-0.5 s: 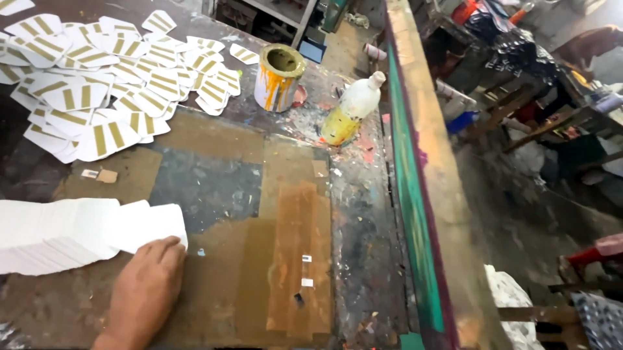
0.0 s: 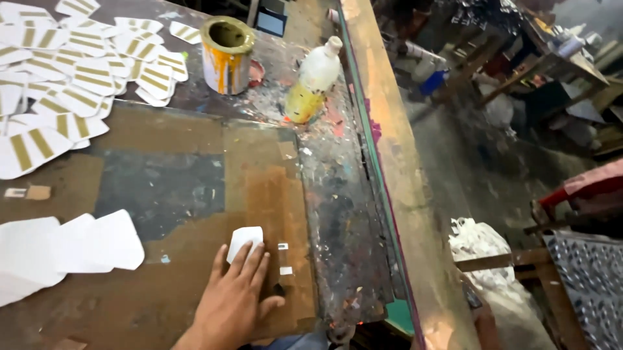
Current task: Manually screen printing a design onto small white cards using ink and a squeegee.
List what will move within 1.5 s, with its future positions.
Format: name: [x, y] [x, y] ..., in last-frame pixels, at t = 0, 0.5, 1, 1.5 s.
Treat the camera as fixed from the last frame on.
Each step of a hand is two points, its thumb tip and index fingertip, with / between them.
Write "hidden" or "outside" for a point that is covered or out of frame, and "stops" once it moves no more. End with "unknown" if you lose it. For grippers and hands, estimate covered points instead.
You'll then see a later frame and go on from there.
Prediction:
small white card: [245, 244] [263, 257] [262, 267] [269, 264]
wooden screen printing frame: hidden hidden [366, 202] [370, 215]
left hand: [281, 298]/[265, 250] [290, 324]/[277, 264] [292, 325]/[281, 267] [302, 338]/[288, 276]

